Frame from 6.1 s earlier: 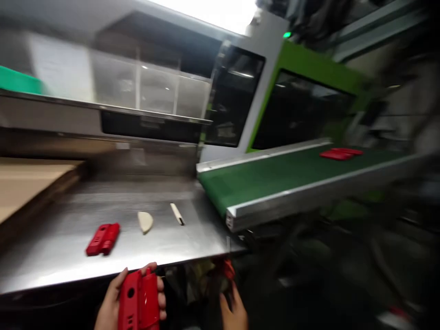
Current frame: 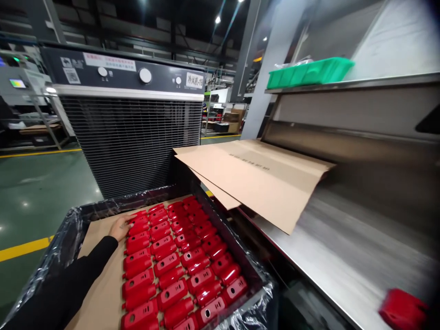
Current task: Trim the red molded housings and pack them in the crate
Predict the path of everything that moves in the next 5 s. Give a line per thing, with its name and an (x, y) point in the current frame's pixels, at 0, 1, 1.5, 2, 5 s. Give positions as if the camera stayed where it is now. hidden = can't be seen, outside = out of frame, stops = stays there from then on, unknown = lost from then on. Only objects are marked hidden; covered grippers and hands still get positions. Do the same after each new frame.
red molded housing: (406, 311) (406, 311) outside outside outside

